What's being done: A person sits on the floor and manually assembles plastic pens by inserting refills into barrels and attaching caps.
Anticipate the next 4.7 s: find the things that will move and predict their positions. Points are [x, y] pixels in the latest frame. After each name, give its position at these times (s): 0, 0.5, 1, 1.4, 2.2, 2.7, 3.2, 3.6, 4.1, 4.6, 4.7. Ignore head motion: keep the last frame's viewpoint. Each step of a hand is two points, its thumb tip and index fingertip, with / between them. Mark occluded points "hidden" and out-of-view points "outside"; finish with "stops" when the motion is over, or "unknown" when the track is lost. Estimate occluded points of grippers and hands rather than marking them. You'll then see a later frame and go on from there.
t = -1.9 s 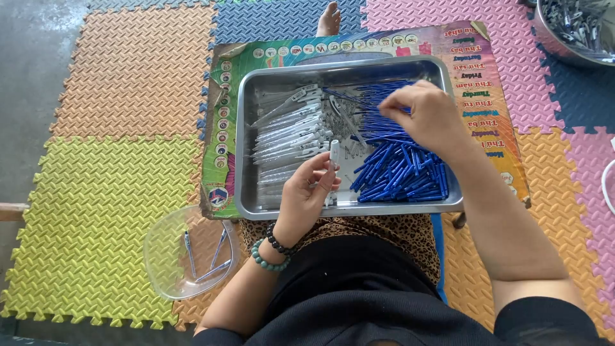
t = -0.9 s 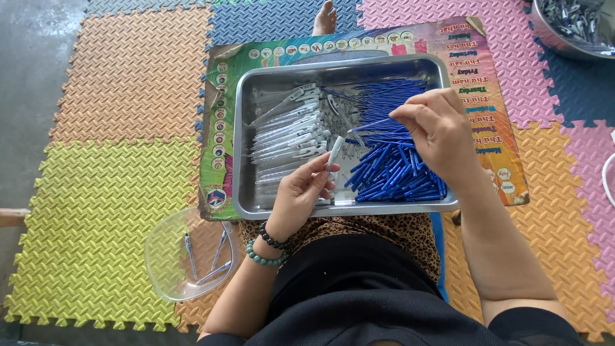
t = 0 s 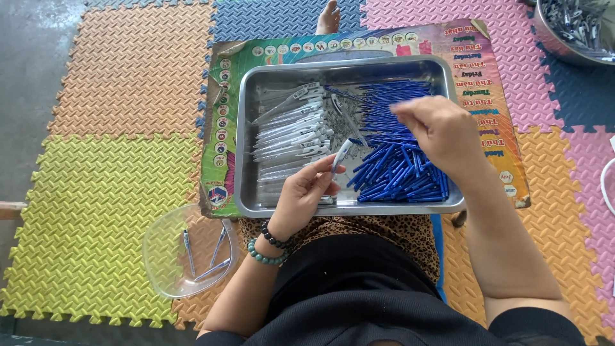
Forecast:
clear pen barrel with white clip: [337, 161] [339, 163] [343, 165] [340, 162] [339, 160] [340, 163] [339, 163] [340, 165] [341, 160] [152, 195] [160, 215]
blue pen cap: hidden [379, 129] [365, 142] [358, 131] [352, 143] hidden hidden hidden hidden hidden hidden
left hand: [329, 173]/[337, 152] [330, 174]/[338, 154] [333, 176]/[341, 156] [331, 174]/[338, 153] [329, 174]/[335, 153] [331, 174]/[337, 156] [330, 174]/[336, 156] [332, 176]/[337, 159] [331, 173]/[337, 154] [159, 211]/[152, 200] [166, 233]/[166, 225]
right hand: [399, 115]/[394, 111] [391, 130]/[375, 125] [367, 141]/[363, 138] [366, 118]/[358, 113] [356, 137]/[354, 142] [356, 138]/[356, 146] [355, 135]/[355, 146] [353, 135]/[370, 152] [354, 127]/[367, 156] [358, 137]/[361, 120] [360, 136]/[361, 116]

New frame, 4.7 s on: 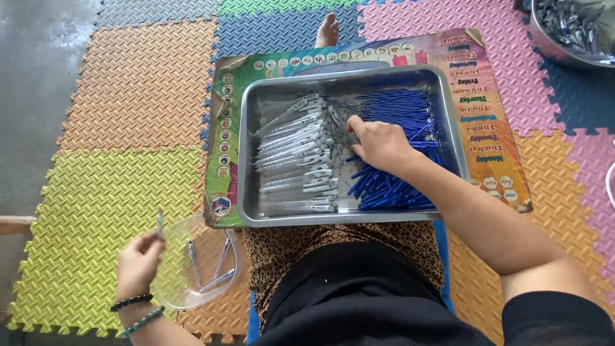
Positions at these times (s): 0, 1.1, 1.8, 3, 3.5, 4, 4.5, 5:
clear pen barrel with white clip: [160, 229] [182, 297] stops
clear pen barrel with white clip: hidden [313, 162] [335, 170] [327, 171] [335, 175] [331, 177] [329, 173] [328, 172]
thin blue ink refill: hidden hidden hidden [366, 128] [366, 134] [338, 147] [329, 151] [345, 141]
blue pen cap: hidden hidden hidden hidden hidden hidden [357, 133] [332, 133]
left hand: [165, 246]/[165, 238] [315, 175]/[314, 157] [331, 185]/[333, 166] [326, 184]/[326, 163] [335, 192]/[334, 168] [331, 188]/[331, 166] [328, 187]/[325, 162] [325, 182]/[324, 158]
right hand: [356, 148]/[357, 129] [342, 169]/[345, 165] [341, 145]/[342, 139] [396, 118]/[392, 118] [391, 112]/[388, 111] [369, 139]/[366, 137] [368, 143]/[363, 134] [340, 136]/[337, 132]

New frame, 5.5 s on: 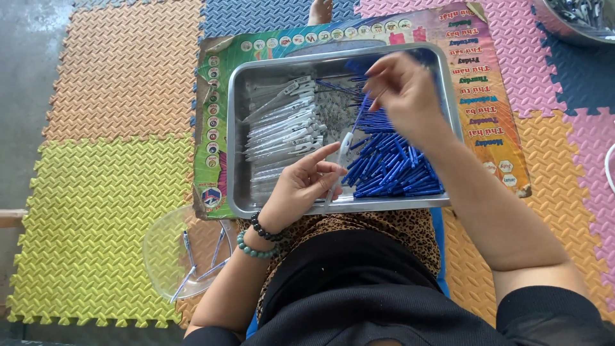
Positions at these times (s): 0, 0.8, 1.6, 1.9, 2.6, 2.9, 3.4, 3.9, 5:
clear pen barrel with white clip: [339, 163] [325, 159] [340, 158] [333, 159] [334, 161] [334, 161] [333, 156] [330, 152] [329, 152]
thin blue ink refill: [360, 110] [399, 101] [363, 114] hidden hidden hidden hidden hidden hidden
blue pen cap: [357, 69] [428, 42] [365, 68] [345, 112] [357, 135] [346, 128] [344, 122] [344, 119] [344, 128]
left hand: [334, 178]/[337, 145] [326, 167]/[324, 126] [337, 170]/[339, 143] [332, 172]/[332, 142] [328, 173]/[335, 145] [334, 173]/[337, 152] [328, 170]/[331, 155] [323, 166]/[328, 153] [320, 167]/[325, 153]
right hand: [369, 84]/[370, 73] [426, 59]/[438, 47] [376, 73]/[385, 65] [367, 111]/[364, 106] [372, 123]/[366, 121] [351, 121]/[349, 110] [350, 117]/[342, 107] [351, 113]/[344, 106] [351, 117]/[350, 110]

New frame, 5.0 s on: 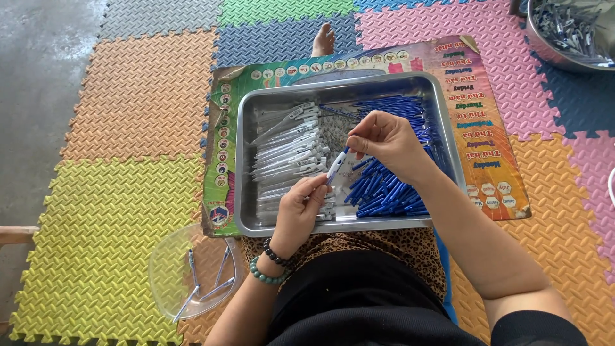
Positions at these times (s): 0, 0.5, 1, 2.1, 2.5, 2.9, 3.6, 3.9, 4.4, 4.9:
clear pen barrel with white clip: [332, 173] [328, 171] [330, 172] [147, 209] [168, 234] [194, 266] stops
left hand: [323, 187]/[328, 174] [320, 185]/[325, 173] [322, 186]/[326, 173] [153, 220]/[148, 214] [165, 255]/[148, 248] [265, 192]/[268, 181] [314, 193]/[316, 179] stops
right hand: [353, 140]/[352, 134] [344, 148]/[339, 147] [344, 145]/[341, 152] [347, 175]/[347, 176] [352, 173]/[354, 170] stops

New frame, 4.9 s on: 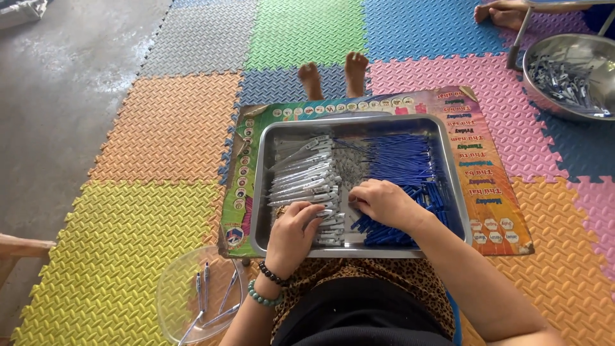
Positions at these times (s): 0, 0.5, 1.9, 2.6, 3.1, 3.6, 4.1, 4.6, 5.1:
clear pen barrel with white clip: hidden hidden [335, 204] [318, 202] [320, 200] [324, 201] [327, 200] [331, 203] [332, 204]
thin blue ink refill: hidden hidden hidden [348, 149] [343, 147] [337, 145] [340, 151] [343, 157] [339, 188]
left hand: [321, 219]/[323, 207] [319, 218]/[323, 207] [337, 217]/[334, 193] [320, 212]/[317, 192] [321, 214]/[317, 191] [326, 215]/[322, 193] [329, 216]/[326, 195] [333, 223]/[330, 199] [331, 224]/[329, 201]
right hand: [357, 206]/[356, 201] [357, 207]/[356, 202] [340, 195]/[342, 190] [403, 158]/[402, 153] [364, 146]/[367, 144] [332, 171]/[331, 136] [337, 173]/[335, 146] [340, 181]/[338, 155] [344, 175]/[348, 131]

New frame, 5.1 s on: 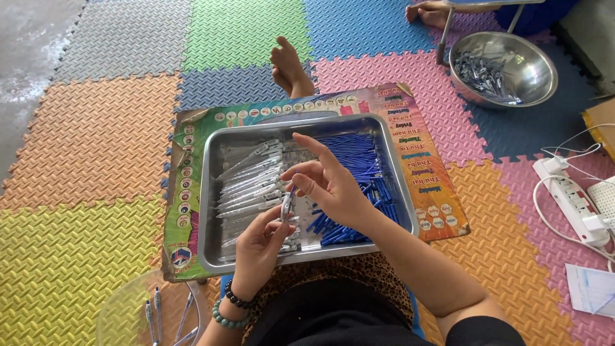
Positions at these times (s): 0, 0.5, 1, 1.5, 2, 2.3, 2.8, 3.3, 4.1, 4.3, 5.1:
blue pen cap: hidden hidden hidden hidden [325, 185] [328, 180] [331, 182] [352, 173] [319, 178] stops
right hand: [295, 181]/[297, 136] [300, 211]/[290, 164] [342, 177]/[343, 174] [322, 198]/[325, 195] [330, 190]/[316, 175] [330, 188]/[319, 171] [328, 191]/[324, 172] [344, 180]/[342, 162] [319, 190]/[313, 168] [318, 189]/[314, 167] [314, 190]/[309, 169]

